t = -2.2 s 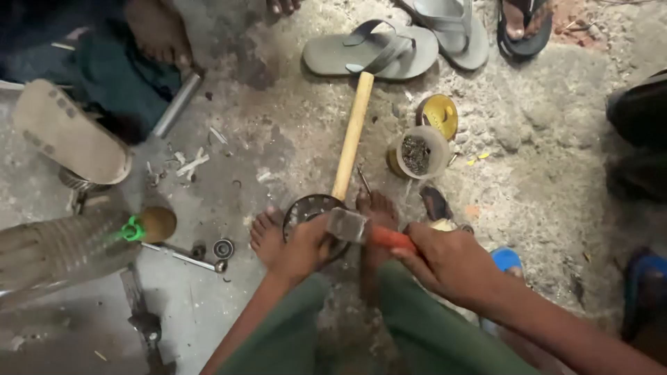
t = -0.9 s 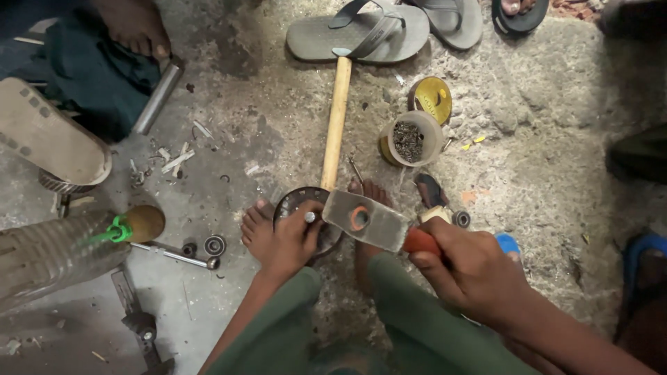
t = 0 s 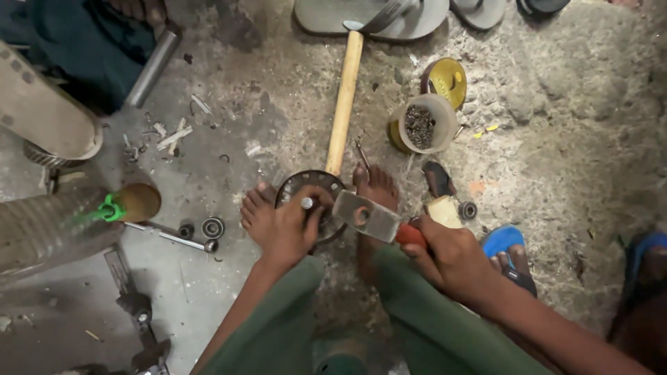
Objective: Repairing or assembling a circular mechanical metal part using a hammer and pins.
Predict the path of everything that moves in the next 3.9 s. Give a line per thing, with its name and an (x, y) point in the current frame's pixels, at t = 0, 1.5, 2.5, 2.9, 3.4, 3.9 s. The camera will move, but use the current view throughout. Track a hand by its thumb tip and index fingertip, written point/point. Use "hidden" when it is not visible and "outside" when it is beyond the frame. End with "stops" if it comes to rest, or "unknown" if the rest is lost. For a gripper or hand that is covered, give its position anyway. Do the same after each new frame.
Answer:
red-handled hammer: (388, 226) (404, 240) (411, 217) (402, 198) (399, 203) (362, 228)
steel punch: (307, 204) (324, 210) (323, 209) (317, 207) (317, 208) hidden
left hand: (320, 206)/(324, 196) (326, 216)/(334, 195) (321, 218)/(330, 193) (317, 211)/(325, 191) (324, 211)/(329, 198) (327, 222)/(335, 195)
right hand: (407, 249)/(415, 234) (428, 266)/(434, 237) (410, 246)/(427, 221) (415, 227)/(430, 222) (415, 228)/(430, 223) (389, 246)/(407, 234)

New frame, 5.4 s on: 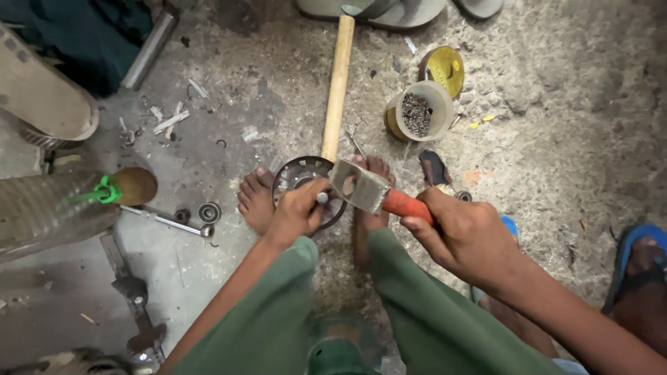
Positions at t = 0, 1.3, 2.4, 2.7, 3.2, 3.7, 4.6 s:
red-handled hammer: (386, 198) (398, 245) (405, 191) (382, 197) (360, 222) (353, 206) (411, 184)
steel punch: (322, 198) (321, 194) (304, 192) (317, 198) (321, 190) (315, 191) (303, 193)
right hand: (408, 223)/(428, 216) (407, 249)/(417, 225) (423, 217)/(437, 212) (404, 224)/(423, 218) (381, 251)/(402, 239) (380, 236)/(399, 225) (424, 207)/(435, 204)

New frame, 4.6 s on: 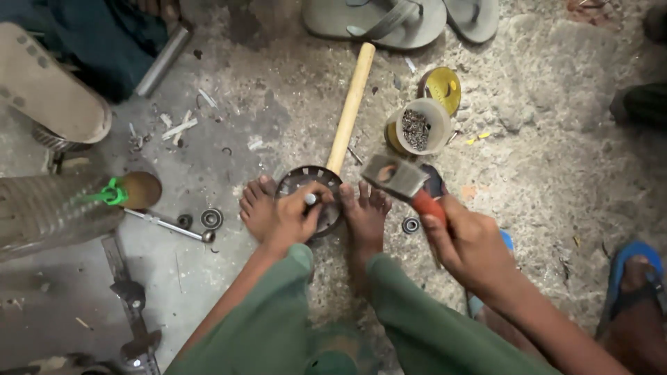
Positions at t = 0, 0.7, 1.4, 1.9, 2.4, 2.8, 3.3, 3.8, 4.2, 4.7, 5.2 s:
red-handled hammer: (416, 194) (358, 228) (408, 202) (353, 149) (355, 157) (367, 155) (372, 159) (378, 162) (378, 162) (366, 154) (367, 153)
steel punch: (311, 200) (305, 199) (299, 197) (234, 188) (297, 169) (324, 163) (315, 177) (299, 187) (312, 191) (315, 189) (327, 180)
round slotted metal drum: (311, 202) (311, 202) (311, 202) (311, 202) (319, 198) (333, 204) (337, 204) stops
left hand: (321, 204)/(326, 192) (328, 211)/(335, 190) (311, 199)/(316, 184) (242, 192)/(237, 181) (291, 182)/(295, 165) (322, 174)/(323, 161) (332, 186)/(336, 175) (310, 189)/(315, 179) (319, 195)/(327, 181) (323, 191)/(327, 180) (329, 190)/(334, 178)
right hand: (428, 216)/(438, 214) (380, 258)/(394, 240) (417, 232)/(433, 226) (353, 180)/(369, 165) (353, 193)/(372, 181) (357, 194)/(379, 185) (362, 199)/(382, 189) (364, 201)/(381, 186) (364, 202)/(381, 187) (363, 195)/(380, 178) (360, 189)/(378, 181)

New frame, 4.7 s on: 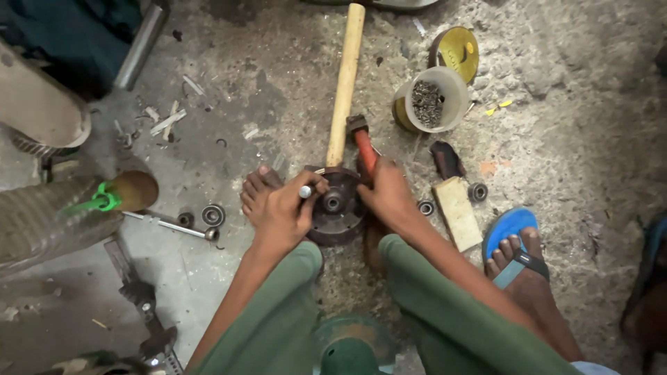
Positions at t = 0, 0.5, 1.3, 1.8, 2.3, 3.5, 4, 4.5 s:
red-handled hammer: (364, 143) (364, 142) (383, 148) (376, 232) (413, 176) (364, 151) (364, 154) (385, 145)
steel punch: (306, 192) (319, 182) (317, 193) (319, 193) (322, 192) (305, 196) (318, 195) (334, 201)
left hand: (316, 193)/(319, 181) (322, 192)/(327, 179) (324, 196)/(329, 181) (319, 211)/(326, 186) (328, 201)/(328, 179) (321, 198)/(321, 188) (328, 198)/(328, 186) (328, 207)/(337, 187)
right hand: (363, 188)/(379, 168) (358, 182)/(377, 172) (388, 181)/(394, 181) (389, 259)/(407, 231) (429, 205)/(434, 197) (362, 194)/(374, 178) (363, 195)/(374, 176) (394, 172)/(397, 175)

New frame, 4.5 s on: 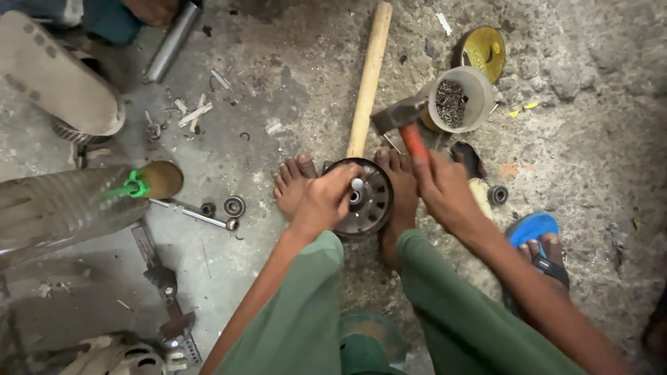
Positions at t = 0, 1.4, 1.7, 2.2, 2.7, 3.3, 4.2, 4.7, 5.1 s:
red-handled hammer: (409, 131) (393, 131) (401, 144) (398, 151) (395, 151) (394, 153) (456, 162) (417, 212) (410, 139)
steel punch: (355, 185) (283, 182) (302, 183) (328, 175) (328, 176) (339, 178) (353, 168) (345, 173) (338, 177)
left hand: (349, 192)/(359, 170) (309, 179)/(307, 172) (323, 182)/(323, 172) (342, 175)/(342, 167) (341, 177)/(341, 168) (342, 182)/(347, 169) (356, 175)/(360, 160) (341, 191)/(332, 166) (344, 183)/(341, 166)
right hand: (417, 158)/(419, 162) (381, 171)/(396, 155) (395, 183)/(408, 163) (391, 194)/(409, 156) (391, 195)/(407, 165) (385, 184)/(403, 161) (460, 199)/(477, 195) (425, 234)/(433, 202) (394, 189)/(420, 171)

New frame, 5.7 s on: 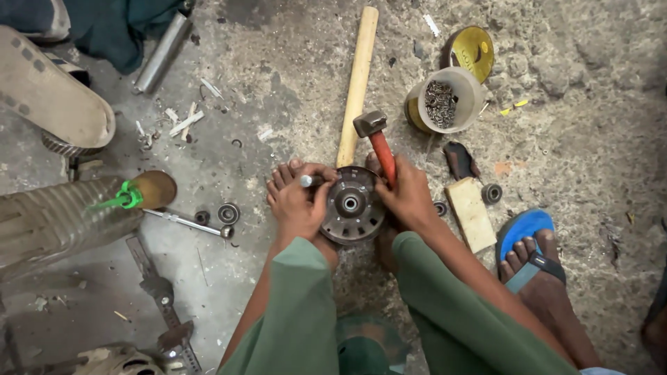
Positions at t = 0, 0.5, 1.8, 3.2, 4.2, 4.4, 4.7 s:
red-handled hammer: (377, 141) (380, 140) (412, 221) (386, 161) (375, 157) (378, 153) (376, 151)
steel punch: (310, 181) (321, 185) (341, 194) (296, 194) (316, 184) (323, 183) (322, 182)
left hand: (328, 184)/(325, 175) (335, 188)/(334, 177) (338, 201)/(343, 178) (317, 195)/(316, 187) (333, 189)/(332, 182) (337, 189)/(335, 179) (335, 186)/(336, 177)
right hand: (378, 183)/(390, 170) (378, 183)/(393, 171) (422, 235)/(438, 216) (374, 204)/(402, 158) (374, 197)/(394, 162) (369, 192)/(392, 172) (376, 188)/(392, 176)

